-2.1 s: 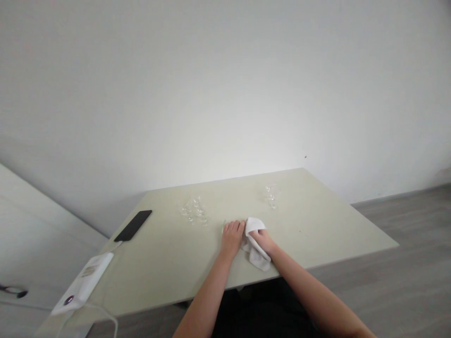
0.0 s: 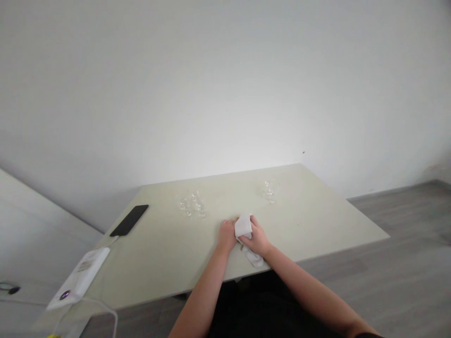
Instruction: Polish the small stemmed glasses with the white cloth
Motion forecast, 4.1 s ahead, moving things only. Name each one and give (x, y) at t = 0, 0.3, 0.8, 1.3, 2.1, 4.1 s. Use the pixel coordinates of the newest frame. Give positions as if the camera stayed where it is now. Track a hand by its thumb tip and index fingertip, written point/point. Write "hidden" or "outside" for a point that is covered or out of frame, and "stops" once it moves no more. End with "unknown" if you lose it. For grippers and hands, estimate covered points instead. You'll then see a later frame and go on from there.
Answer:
white cloth: (247, 237) (255, 241) (258, 244) (257, 243) (252, 239) (251, 240)
right hand: (240, 235)/(239, 225) (246, 224)/(245, 221) (250, 221)/(249, 224) (248, 219)/(247, 224) (242, 233)/(243, 223) (257, 222)/(247, 226)

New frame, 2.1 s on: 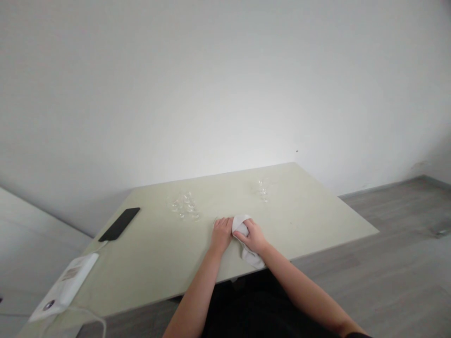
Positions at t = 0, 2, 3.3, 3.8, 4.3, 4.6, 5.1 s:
right hand: (235, 233)/(236, 223) (249, 222)/(240, 227) unknown

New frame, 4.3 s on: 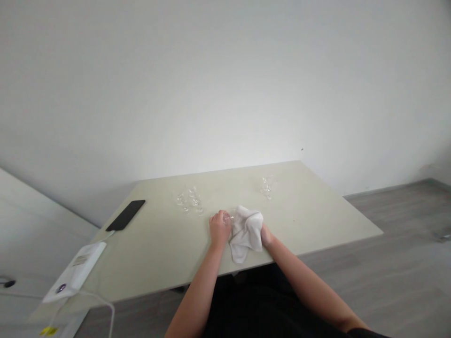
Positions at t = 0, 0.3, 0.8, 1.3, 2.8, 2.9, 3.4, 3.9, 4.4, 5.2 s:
white cloth: (246, 235) (245, 231) (244, 231) (246, 231) (243, 245) (244, 247) (244, 247) (243, 248) (242, 249) (250, 240)
left hand: (227, 217)/(228, 217) (228, 218)/(229, 217) (230, 217)/(229, 214) (239, 219)/(237, 210) (236, 219)/(234, 209) (234, 218)/(235, 209) (232, 215)/(235, 208) (238, 220)/(237, 212) (232, 216)/(236, 210) (233, 216)/(231, 206)

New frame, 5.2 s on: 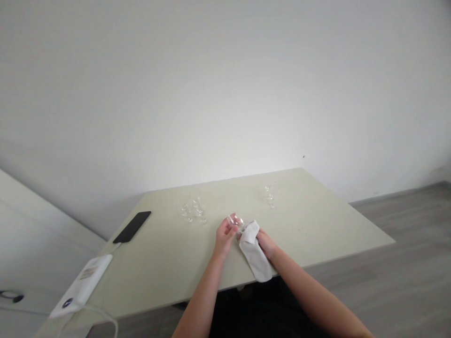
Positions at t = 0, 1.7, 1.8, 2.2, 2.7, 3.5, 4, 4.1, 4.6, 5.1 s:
white cloth: (254, 251) hidden (257, 265) (247, 244) (242, 239) (246, 253) (246, 254) (246, 254) (255, 255) (255, 246)
small clear stemmed glass: (236, 223) (275, 201) (274, 207) stops
small clear stemmed glass: (202, 215) (202, 215) (202, 215) (202, 215) (202, 218) (211, 214) (222, 218) (227, 220) (244, 229) (247, 236)
left hand: (237, 226)/(235, 215) (281, 209)/(272, 200) (277, 212)/(269, 202) (207, 217)/(193, 218) (210, 216)/(196, 215) (217, 216)/(211, 216) (228, 221)/(224, 220) (230, 222)/(227, 221) (243, 234)/(242, 229) (245, 237)/(245, 230)

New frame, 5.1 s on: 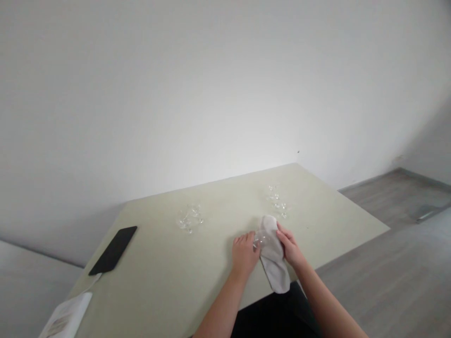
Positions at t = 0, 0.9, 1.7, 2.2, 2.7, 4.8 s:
white cloth: (273, 253) (248, 228) (248, 221) (251, 220) (245, 232) (254, 219)
small clear stemmed glass: (258, 241) (239, 222) (239, 214) (241, 215) (235, 216) (230, 214)
left hand: (257, 242)/(255, 235) (243, 224)/(244, 220) (238, 218)/(236, 213) (240, 220)/(238, 213) (245, 221)/(239, 219) (239, 215)/(233, 215)
right hand: (276, 230)/(272, 232) (246, 228)/(244, 204) (251, 207)/(248, 209) (257, 205)/(254, 209) (246, 213)/(247, 220) (248, 210)/(244, 210)

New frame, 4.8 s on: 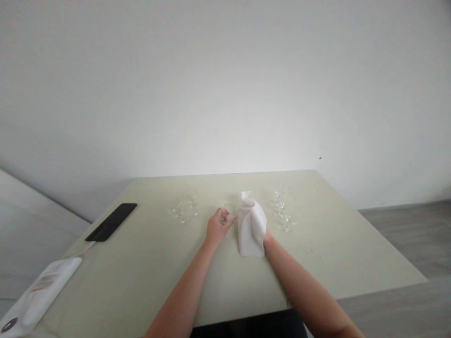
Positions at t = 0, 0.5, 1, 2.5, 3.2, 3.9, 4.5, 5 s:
white cloth: (252, 225) (245, 233) hidden hidden (245, 234) (241, 231) (246, 239) (249, 241)
small clear stemmed glass: (226, 215) (232, 220) (238, 224) (238, 227) hidden hidden (235, 226) (237, 227)
left hand: (235, 217)/(229, 216) (234, 223)/(237, 223) (233, 223)/(236, 218) (236, 220)/(238, 216) (232, 221)/(235, 216) (233, 224)/(232, 218) (232, 221)/(234, 219) (234, 224)/(238, 222)

